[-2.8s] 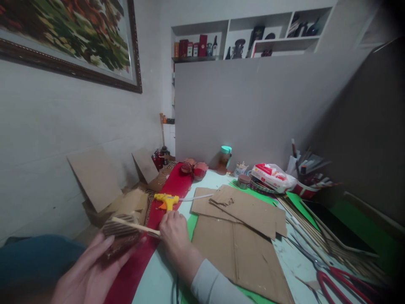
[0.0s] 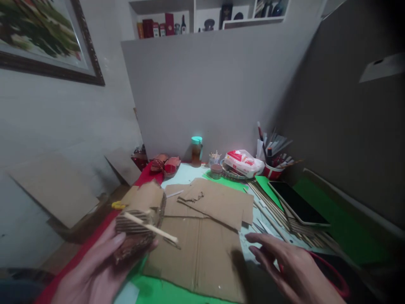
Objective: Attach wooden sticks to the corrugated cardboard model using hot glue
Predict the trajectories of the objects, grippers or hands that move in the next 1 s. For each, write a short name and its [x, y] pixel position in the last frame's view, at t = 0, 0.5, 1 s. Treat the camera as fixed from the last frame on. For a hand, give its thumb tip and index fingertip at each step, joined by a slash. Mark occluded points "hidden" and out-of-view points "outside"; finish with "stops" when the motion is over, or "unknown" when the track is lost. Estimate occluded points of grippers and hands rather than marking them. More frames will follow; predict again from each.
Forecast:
right hand: [260, 247]/[248, 242] [204, 274]/[210, 256] [217, 261]/[219, 266]

